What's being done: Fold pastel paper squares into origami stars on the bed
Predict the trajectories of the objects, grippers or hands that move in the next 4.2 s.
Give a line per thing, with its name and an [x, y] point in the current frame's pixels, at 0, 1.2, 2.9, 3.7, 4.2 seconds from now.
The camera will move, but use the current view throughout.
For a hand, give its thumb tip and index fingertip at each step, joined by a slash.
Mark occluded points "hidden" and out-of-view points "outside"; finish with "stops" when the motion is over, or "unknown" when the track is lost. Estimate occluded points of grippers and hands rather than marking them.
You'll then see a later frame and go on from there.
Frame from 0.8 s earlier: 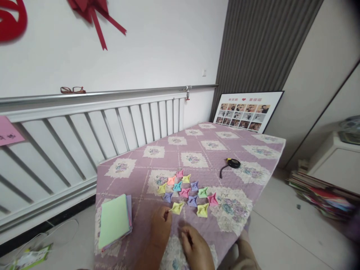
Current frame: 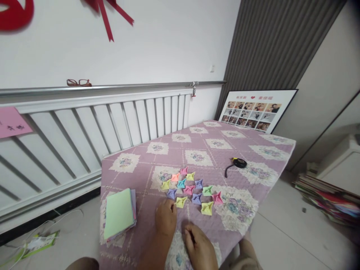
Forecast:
light green paper sheet: [119, 212] [119, 212] [117, 203] outside outside
left hand: [172, 206]/[175, 207] [170, 207]/[172, 202] [115, 219]/[120, 220] outside outside
right hand: [186, 230]/[183, 232] [188, 229]/[184, 230] [183, 226]/[186, 223] [180, 261]/[173, 252] outside

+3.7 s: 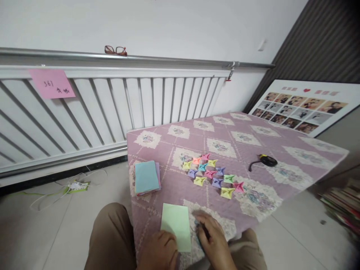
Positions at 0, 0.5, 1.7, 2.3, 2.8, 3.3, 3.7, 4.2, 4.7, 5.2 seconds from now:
left hand: [174, 250]/[176, 250] [174, 261]/[174, 235] [163, 232]/[162, 236] [165, 231]/[173, 229] [165, 237]/[174, 231] [163, 239]/[172, 232] [166, 239]/[173, 229] [163, 235]/[172, 228] [167, 235]/[170, 230] [165, 238]/[168, 239]
right hand: [201, 227]/[195, 218] [195, 246]/[187, 239] [189, 227]/[192, 236] [191, 227]/[193, 230] [177, 250]/[171, 232] [187, 244]/[185, 234] [181, 238]/[176, 233] [182, 238]/[177, 231] [181, 236]/[177, 231] [183, 242]/[178, 243]

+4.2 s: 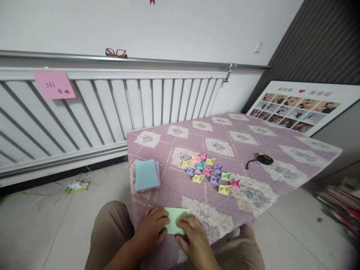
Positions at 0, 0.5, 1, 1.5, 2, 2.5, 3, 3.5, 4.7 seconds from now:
left hand: [163, 230]/[172, 223] [167, 230]/[170, 225] [164, 232]/[167, 234] [163, 225]/[164, 228] [163, 222]/[163, 226] [167, 225]/[171, 224] [168, 228]/[169, 227] [167, 226]/[169, 224] [175, 239]/[180, 228]
right hand: [182, 233]/[176, 226] [180, 230]/[176, 226] [182, 237]/[177, 237] [180, 230]/[179, 233] [180, 228]/[179, 232] [182, 228]/[180, 231] [177, 235]/[174, 234] [179, 232]/[176, 235] [187, 223]/[187, 226]

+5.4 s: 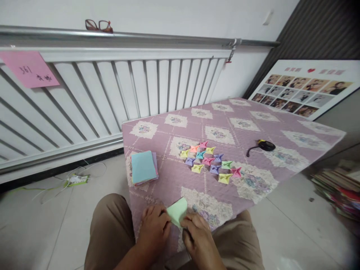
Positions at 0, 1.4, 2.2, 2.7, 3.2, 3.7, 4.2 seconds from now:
left hand: [167, 221]/[171, 223] [166, 214]/[165, 217] [175, 223]/[176, 221] [172, 219]/[172, 219] [169, 212]/[172, 205] [170, 212]/[174, 205] [171, 213]/[173, 209]
right hand: [188, 230]/[179, 225] [183, 218]/[185, 225] [192, 208]/[189, 199] [187, 206]/[181, 199] [182, 210]/[177, 203] [182, 210]/[179, 206] [183, 210]/[181, 209]

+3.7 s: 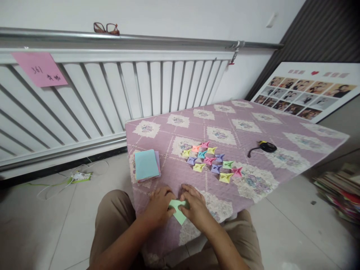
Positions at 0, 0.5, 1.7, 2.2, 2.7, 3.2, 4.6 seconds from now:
left hand: [172, 208]/[176, 201] [173, 210]/[175, 206] [176, 208]/[175, 207] [171, 213]/[174, 212] [170, 218]/[175, 212] [169, 218]/[172, 209] [163, 211]/[164, 213]
right hand: [184, 207]/[181, 203] [185, 207]/[183, 206] [188, 206]/[188, 209] [191, 211]/[187, 210] [183, 220]/[174, 211] [187, 226]/[184, 209] [185, 213]/[183, 210]

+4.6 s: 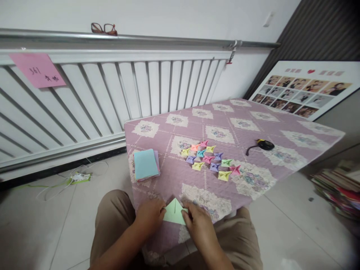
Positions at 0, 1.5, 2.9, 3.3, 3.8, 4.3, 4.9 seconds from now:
left hand: [163, 209]/[164, 212] [162, 209]/[162, 212] [170, 217]/[171, 216] [160, 217]/[166, 212] [157, 216]/[162, 211] [166, 213]/[165, 210] [175, 212]/[175, 211]
right hand: [185, 211]/[182, 208] [181, 211]/[182, 214] [183, 222]/[173, 214] [180, 226]/[171, 217] [188, 223]/[181, 215] [181, 215]/[181, 214] [182, 215]/[180, 213]

